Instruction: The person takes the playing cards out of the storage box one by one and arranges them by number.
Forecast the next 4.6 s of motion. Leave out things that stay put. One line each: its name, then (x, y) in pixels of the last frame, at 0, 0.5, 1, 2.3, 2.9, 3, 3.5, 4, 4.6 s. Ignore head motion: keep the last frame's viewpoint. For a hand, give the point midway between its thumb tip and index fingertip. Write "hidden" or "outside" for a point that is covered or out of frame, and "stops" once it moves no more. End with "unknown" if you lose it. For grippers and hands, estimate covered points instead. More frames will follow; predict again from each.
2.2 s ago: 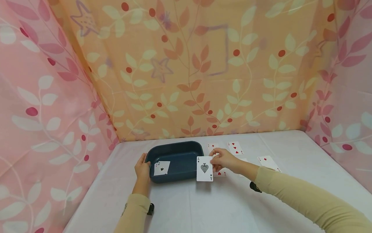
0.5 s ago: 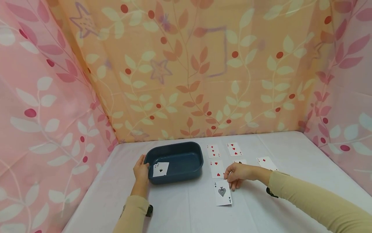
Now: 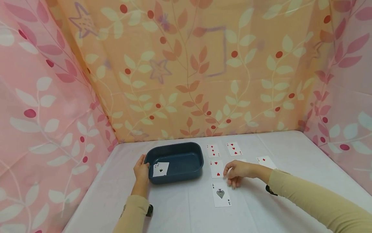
ace of clubs card: (161, 170) (161, 170) (161, 170) (161, 170) (162, 170) (162, 171) (163, 171) (160, 168) (171, 159)
right hand: (226, 179) (209, 161) (187, 155) unknown

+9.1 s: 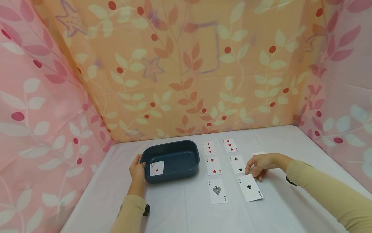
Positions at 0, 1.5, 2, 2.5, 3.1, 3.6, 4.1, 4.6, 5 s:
right hand: (251, 177) (208, 153) (195, 151) (183, 152) (170, 157) (162, 164) (160, 167) stops

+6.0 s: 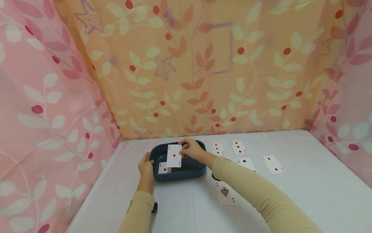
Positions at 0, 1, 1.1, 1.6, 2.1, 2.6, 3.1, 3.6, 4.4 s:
ace of diamonds card: (174, 156) (204, 152) (207, 153) (220, 154) (232, 157) (243, 159) (254, 162) (269, 172) (286, 182)
right hand: (178, 149) (209, 145) (212, 145) (224, 146) (236, 149) (246, 151) (258, 154) (267, 161) (286, 173)

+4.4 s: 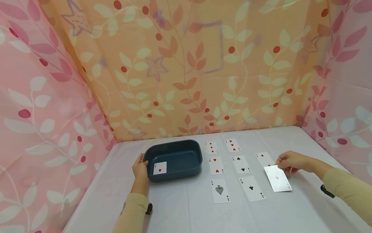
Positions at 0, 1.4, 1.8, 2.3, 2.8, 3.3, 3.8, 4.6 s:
right hand: (279, 169) (263, 160) (240, 151) (213, 148) (195, 148) (173, 157) (164, 167) (164, 169)

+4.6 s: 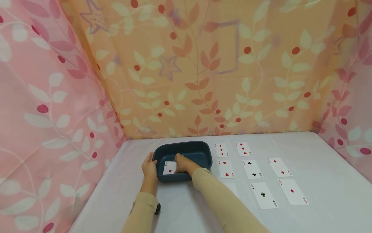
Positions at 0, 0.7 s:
right hand: (173, 169) (174, 156)

